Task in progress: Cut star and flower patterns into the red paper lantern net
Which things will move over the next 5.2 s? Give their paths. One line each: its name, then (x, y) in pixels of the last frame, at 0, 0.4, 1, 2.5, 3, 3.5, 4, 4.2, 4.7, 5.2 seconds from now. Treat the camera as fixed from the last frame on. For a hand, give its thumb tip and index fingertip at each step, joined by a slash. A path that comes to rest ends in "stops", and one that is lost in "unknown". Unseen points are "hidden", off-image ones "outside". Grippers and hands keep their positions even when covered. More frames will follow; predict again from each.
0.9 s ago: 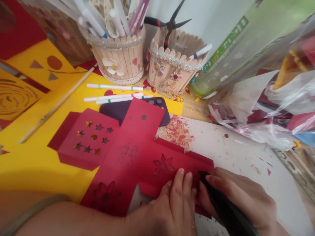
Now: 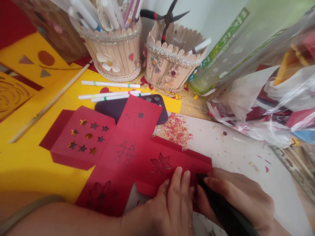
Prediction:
red paper lantern net: (132, 156) (131, 156) (129, 184) (156, 192) (156, 191) (156, 192) (156, 193) (157, 193) (156, 194) (153, 195)
dark green craft knife: (224, 210) (289, 187) outside (243, 191) (235, 188) (234, 188) (238, 194) (241, 196) (244, 201) (313, 184)
left hand: (187, 202)/(193, 184) (191, 204)/(192, 186) (194, 159)/(198, 155) (186, 145)/(183, 147) (187, 144)/(183, 148) (187, 144)/(183, 148) (187, 145)/(183, 148) (188, 145)/(182, 147) (188, 146)/(182, 148) (191, 148)/(183, 149)
right hand: (201, 181)/(205, 195) (228, 163)/(233, 163) (227, 219)/(236, 223) (204, 159)/(212, 162) (204, 162)/(211, 166) (206, 163)/(211, 167) (210, 162)/(210, 171) (209, 162)/(211, 171) (209, 162)/(211, 173) (230, 148)/(238, 148)

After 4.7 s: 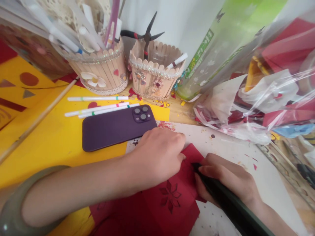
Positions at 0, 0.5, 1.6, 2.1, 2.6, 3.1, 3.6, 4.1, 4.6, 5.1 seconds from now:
red paper lantern net: (150, 207) (146, 209) (135, 131) (137, 132) (138, 135) (137, 135) (136, 134) (137, 134) (135, 133) (133, 204)
dark green craft knife: (231, 203) (286, 180) (310, 200) (273, 184) (266, 184) (264, 186) (267, 187) (268, 188) (282, 204) (299, 203)
left hand: (178, 152)/(173, 155) (181, 154)/(174, 156) (193, 159)/(195, 155) (192, 160)/(195, 153) (192, 160)/(196, 154) (192, 160)/(194, 154) (191, 160)/(195, 153) (192, 159)/(194, 154) (191, 158)/(196, 153) (195, 160)/(190, 156)
right hand: (199, 167)/(200, 178) (215, 151)/(222, 150) (218, 175)/(226, 175) (208, 168)/(211, 170) (207, 170)/(209, 172) (207, 171)/(210, 173) (211, 172)/(215, 179) (211, 171)/(218, 179) (210, 172)/(212, 177) (208, 171)/(210, 172)

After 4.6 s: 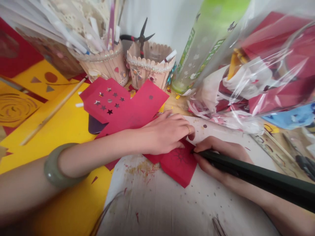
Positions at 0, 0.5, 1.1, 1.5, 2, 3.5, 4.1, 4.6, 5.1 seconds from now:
red paper lantern net: (134, 122) (130, 181) (131, 180) (130, 179) (149, 193) (153, 183) (152, 185) stops
dark green craft knife: (256, 176) (271, 173) (267, 183) (280, 180) (269, 131) (248, 161) (242, 172) (238, 175) (230, 177)
left hand: (184, 144)/(188, 140) (186, 145)/(182, 143) (184, 144)/(180, 143) (183, 143)/(180, 144) (177, 126)/(174, 128) (176, 125)/(175, 127) stops
right hand: (197, 154)/(199, 158) (196, 154)/(198, 154) (199, 155)/(202, 158) (197, 154)/(200, 155) (190, 130)/(191, 130) (188, 133)/(191, 135) (189, 137)/(192, 139) (190, 140)/(197, 145) (192, 141)/(198, 150)

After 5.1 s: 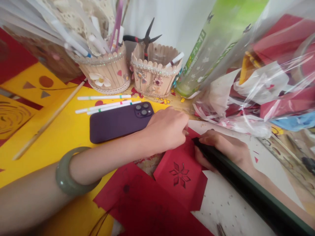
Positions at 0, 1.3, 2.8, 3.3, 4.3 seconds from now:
red paper lantern net: (162, 199) (163, 201) (231, 216) (223, 192) (212, 183)
dark green craft knife: (249, 189) (247, 192) (290, 148) (251, 160) (230, 167)
left hand: (181, 130)/(180, 132) (180, 129)/(180, 132) (179, 144)/(179, 131) (180, 145)/(179, 138) (171, 141)/(178, 142)
right hand: (202, 148)/(211, 159) (197, 150)/(209, 158) (195, 140)/(199, 138) (193, 140)/(197, 140) (194, 146)/(197, 145)

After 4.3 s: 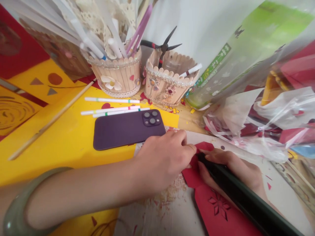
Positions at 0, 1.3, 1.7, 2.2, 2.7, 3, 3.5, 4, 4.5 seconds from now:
red paper lantern net: (224, 213) (226, 216) (228, 218) (235, 225) outside outside (272, 212) (269, 208) (267, 207)
dark green craft knife: (246, 198) (253, 202) (257, 203) (290, 172) outside (306, 229) (243, 220) (228, 218) (225, 217)
left hand: (178, 155)/(186, 157) (179, 157)/(185, 157) (178, 156)/(184, 157) (187, 163)/(186, 156) (189, 190)/(191, 180) (195, 231)/(200, 203) (197, 221)/(195, 196) (195, 212)/(192, 196) (192, 213)/(194, 194)
right hand: (202, 164)/(207, 165) (205, 166)/(209, 170) (206, 166)/(212, 173) (226, 149)/(236, 148) (228, 174)/(233, 169) (200, 177)/(206, 180) (197, 181)/(200, 186) (192, 184)/(198, 191) (195, 187)/(200, 197)

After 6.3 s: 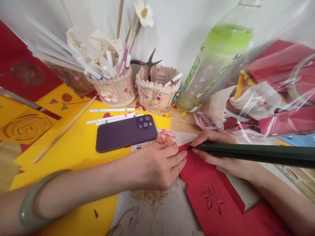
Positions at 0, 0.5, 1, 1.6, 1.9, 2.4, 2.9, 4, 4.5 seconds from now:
red paper lantern net: (224, 210) (223, 210) (221, 207) (224, 216) (220, 210) (216, 205) (216, 205) outside outside
dark green craft knife: (253, 152) (252, 157) (246, 159) (250, 159) (244, 171) (240, 180) (239, 182) (297, 162) (262, 224)
left hand: (180, 168)/(183, 162) (180, 168)/(183, 161) (180, 168)/(185, 160) (181, 168)/(185, 160) (180, 170)/(184, 162) (179, 170)/(185, 160) (179, 170)/(185, 160) (182, 191)/(189, 177) (182, 232)/(187, 206)
right hand: (194, 149)/(194, 149) (195, 152)/(196, 151) (195, 151)/(198, 153) (193, 149)/(193, 148) (194, 152)/(195, 154) (196, 155)/(197, 158) (197, 158)/(199, 159) (224, 150)/(229, 145) (192, 177)/(196, 179)

